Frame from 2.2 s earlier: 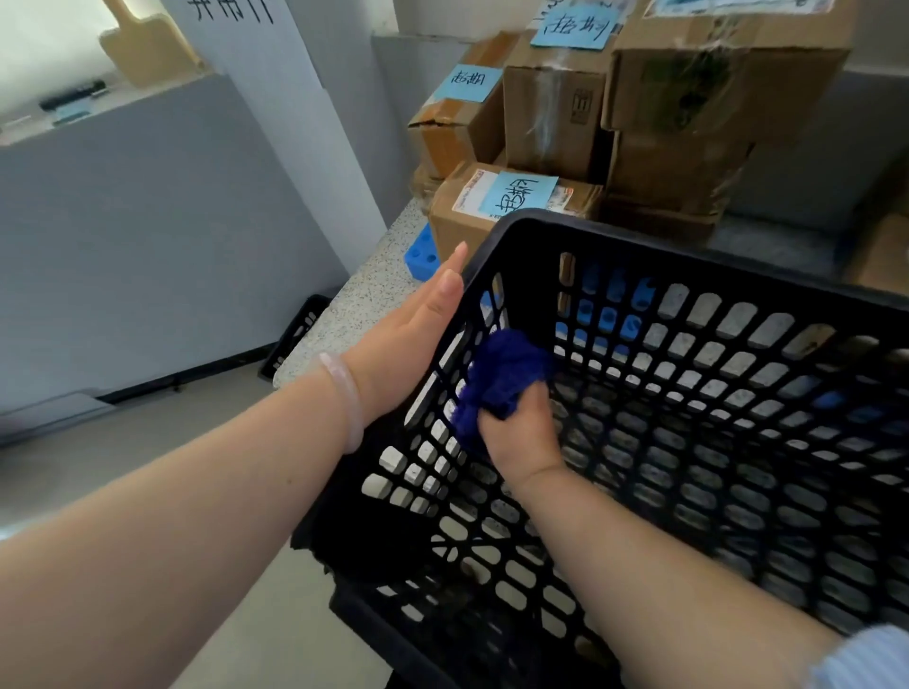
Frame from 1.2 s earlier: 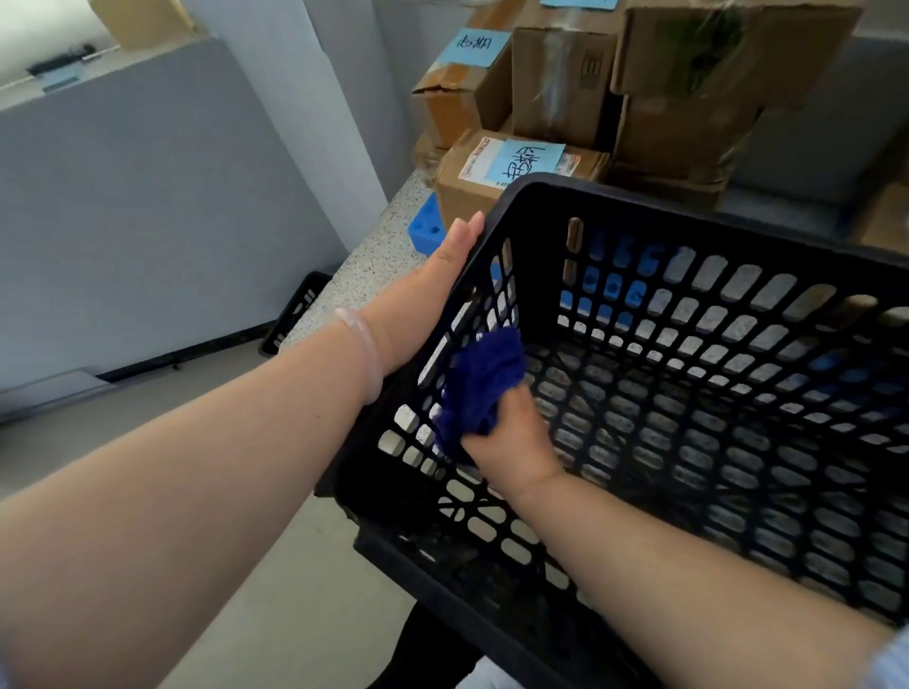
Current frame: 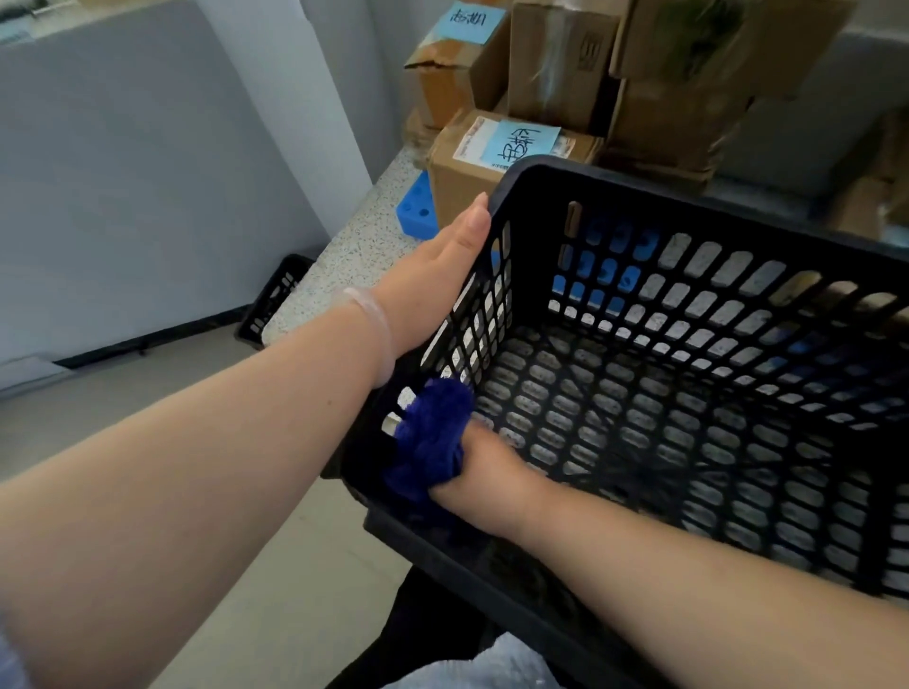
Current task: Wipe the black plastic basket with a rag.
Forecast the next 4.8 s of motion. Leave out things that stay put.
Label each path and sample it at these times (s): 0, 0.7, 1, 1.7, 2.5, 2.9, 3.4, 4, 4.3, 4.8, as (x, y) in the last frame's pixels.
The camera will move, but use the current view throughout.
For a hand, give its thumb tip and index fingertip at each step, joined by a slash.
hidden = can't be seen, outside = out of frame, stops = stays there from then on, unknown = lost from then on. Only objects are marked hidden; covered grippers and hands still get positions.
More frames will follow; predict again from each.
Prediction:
dark blue rag: (430, 438) (579, 437) (674, 453) outside outside outside outside outside outside outside
left hand: (482, 205)/(493, 190) (583, 366)/(609, 306) (693, 438)/(702, 390) outside outside outside outside (869, 631)/(874, 603) outside outside
right hand: (430, 478)/(429, 461) (580, 438)/(575, 398) (718, 440)/(699, 377) outside outside outside outside outside outside outside

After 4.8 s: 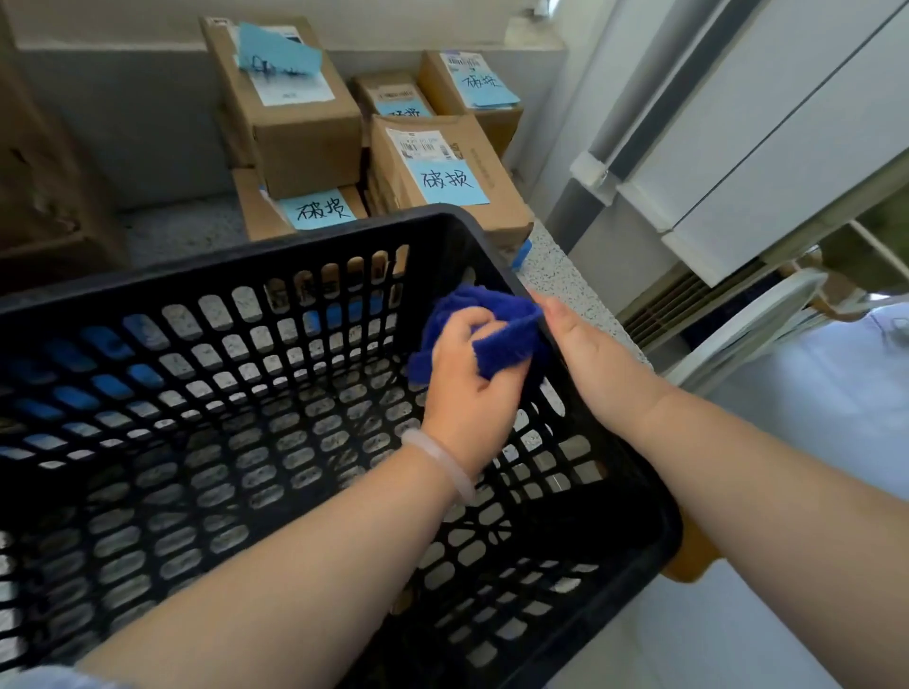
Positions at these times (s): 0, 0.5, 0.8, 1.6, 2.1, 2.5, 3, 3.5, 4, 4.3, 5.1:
dark blue rag: (480, 330) (570, 480) (470, 395) (513, 432) (527, 459) (461, 373) (509, 443) (420, 453) (241, 459) (254, 460) (287, 398)
left hand: (527, 341)/(514, 326) (608, 537)/(599, 498) (503, 445)/(510, 404) (547, 447)/(536, 435) (563, 486)/(541, 464) (449, 343)/(440, 349) (499, 415)/(476, 439) (402, 387)/(403, 377) (157, 372)/(172, 366) (122, 419)/(67, 429) outside
right hand: (543, 296)/(516, 285) (548, 293)/(531, 291) (553, 299)/(522, 290) (541, 303)/(527, 281) (551, 298)/(529, 279) (533, 308)/(521, 270) (520, 328)/(524, 266) (489, 366)/(476, 306) (268, 441)/(283, 415) (249, 402)/(243, 384) (282, 341)/(334, 306)

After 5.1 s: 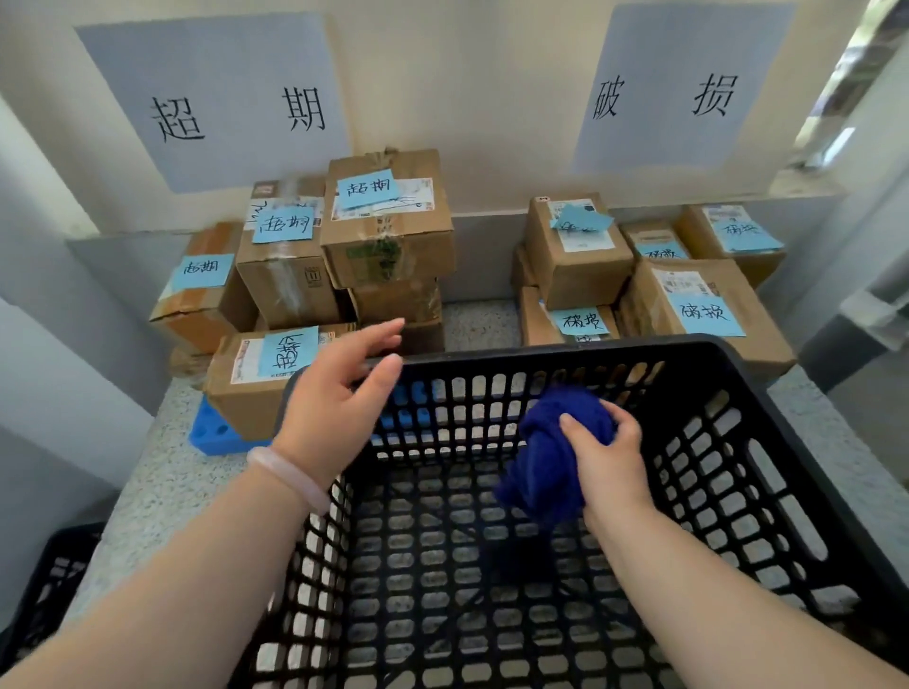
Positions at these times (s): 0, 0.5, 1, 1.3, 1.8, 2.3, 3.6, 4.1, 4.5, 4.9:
dark blue rag: (554, 455) (641, 410) (541, 408) (404, 430) (397, 431) (596, 426) (387, 456) (491, 460) (607, 443) (480, 476)
left hand: (394, 350)/(404, 317) (387, 340)/(396, 347) (368, 333)/(397, 346) (348, 316)/(387, 342) (332, 324)/(376, 333) (336, 333)/(373, 341) (361, 341)/(388, 335) (353, 337)/(384, 342) (372, 346)/(400, 346) (380, 346)/(406, 348)
right hand: (563, 412)/(600, 396) (651, 383)/(706, 391) (538, 379)/(574, 381) (389, 403)/(427, 392) (383, 457)/(368, 421) (626, 427)/(642, 402) (368, 446)/(390, 449) (526, 442)/(543, 440) (632, 413)/(667, 433) (487, 470)/(509, 450)

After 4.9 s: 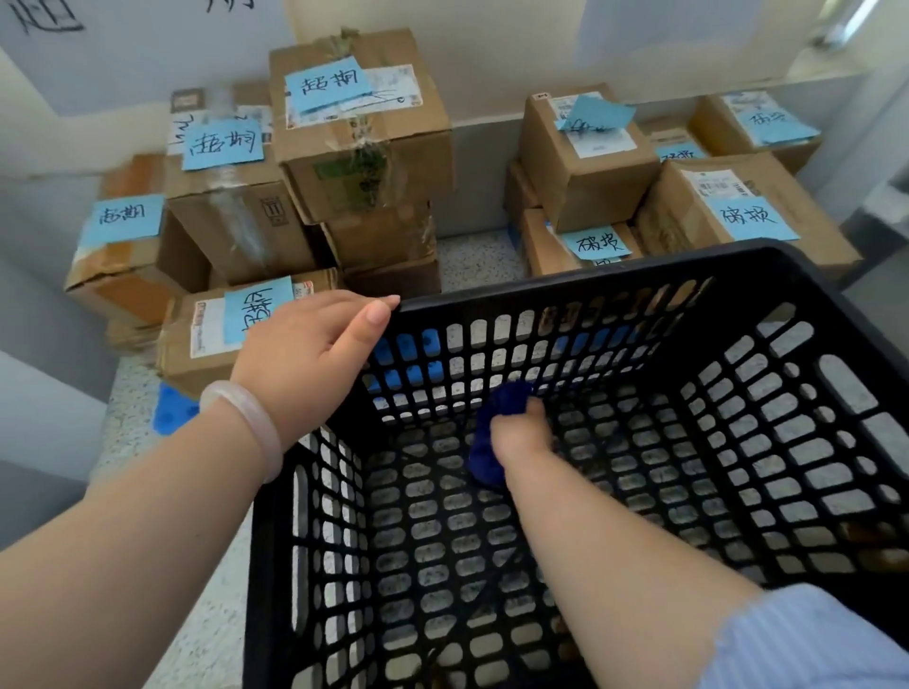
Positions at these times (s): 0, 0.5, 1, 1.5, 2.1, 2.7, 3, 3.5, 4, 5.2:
dark blue rag: (497, 430) (381, 467) (409, 591) (404, 461) (400, 511) (405, 665) (421, 484) (426, 543) (441, 516) (486, 489)
left hand: (377, 292)/(404, 293) (361, 282)/(400, 295) (363, 287)/(396, 300) (367, 288)/(398, 300) (369, 286)/(399, 293) (369, 292)/(389, 303) (370, 295)/(389, 301) (376, 298)/(390, 300) (376, 297)/(385, 300) (388, 297)/(379, 303)
right hand: (506, 424)/(525, 397) (390, 502)/(385, 446) (419, 644)/(400, 630) (422, 426)/(413, 392) (390, 530)/(364, 476) (457, 688)/(410, 679) (423, 477)/(412, 457) (427, 618)/(414, 598) (457, 488)/(426, 483) (521, 480)/(482, 460)

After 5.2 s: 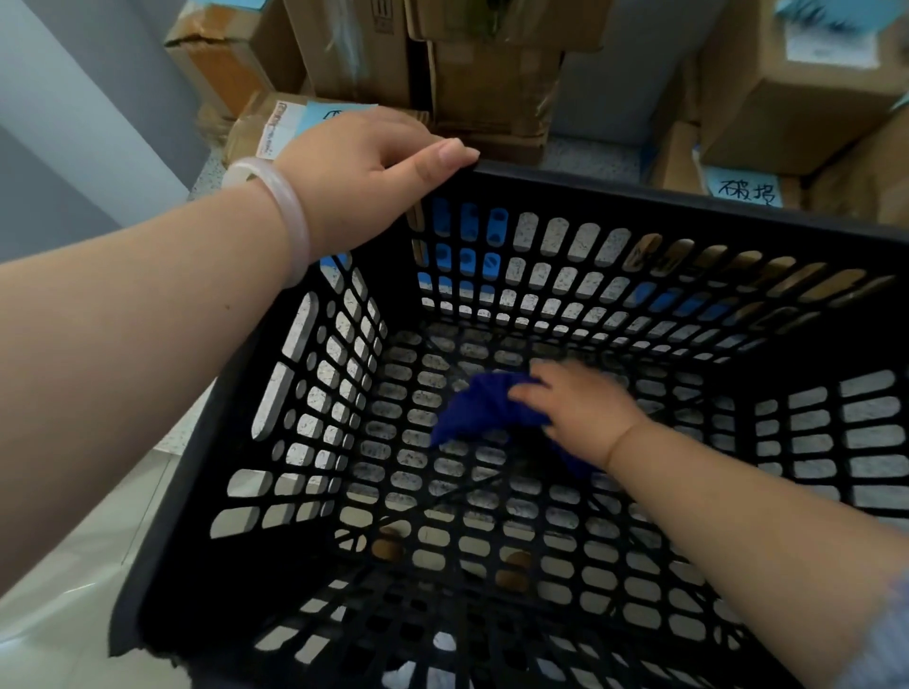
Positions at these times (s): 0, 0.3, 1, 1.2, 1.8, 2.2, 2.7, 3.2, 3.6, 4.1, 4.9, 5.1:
dark blue rag: (497, 409) (501, 366) (532, 548) (553, 519) (547, 449) (592, 582) (636, 419) (654, 534) (711, 521) (648, 481) (615, 509) (619, 464)
left hand: (468, 131)/(462, 158) (456, 134)/(469, 149) (475, 137)/(471, 166) (478, 136)/(466, 165) (480, 149)/(467, 164) (482, 146)/(467, 162) (489, 145)/(468, 159) (486, 151)/(465, 165) (487, 141)/(479, 157) (483, 144)/(459, 164) (465, 190)/(484, 155) (471, 207)/(481, 141)
right hand: (536, 416)/(505, 381) (517, 408)/(504, 348) (553, 616)/(508, 579) (573, 512)/(532, 491) (575, 504)/(544, 473) (633, 604)/(587, 577) (639, 431)/(660, 373) (691, 597)/(668, 560) (699, 511)/(705, 490) (666, 530)/(653, 501) (628, 511)/(609, 472) (628, 468)/(615, 438)

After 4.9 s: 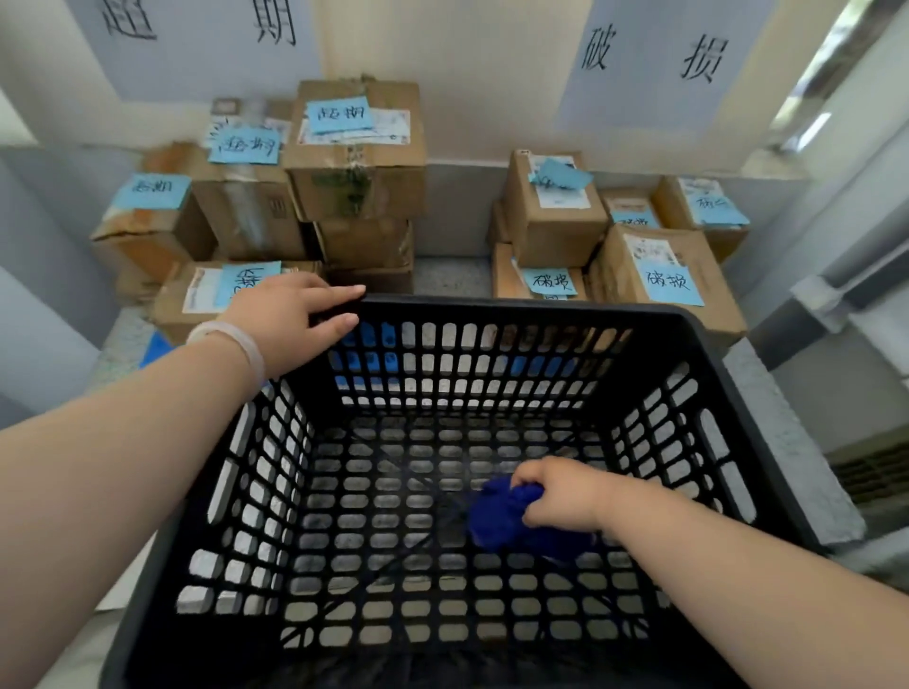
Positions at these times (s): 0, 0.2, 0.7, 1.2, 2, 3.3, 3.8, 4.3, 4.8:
dark blue rag: (514, 519) (506, 481) (492, 447) (593, 534) (648, 609) (714, 596) (613, 622) (663, 619) (596, 617)
left hand: (351, 310)/(361, 285) (358, 320)/(357, 276) (496, 441)/(493, 400) (598, 511)/(605, 484) (648, 603)/(665, 585) (726, 619)/(744, 594) (606, 617)/(626, 605) (671, 620)/(697, 608) (598, 616)/(616, 597)
right hand: (522, 516)/(505, 492) (512, 482)/(499, 462) (484, 421)/(488, 395) (651, 502)/(630, 443) (737, 481)/(712, 409) (709, 467)/(707, 410) (706, 468)/(696, 411) (705, 468)/(688, 416) (703, 468)/(686, 418)

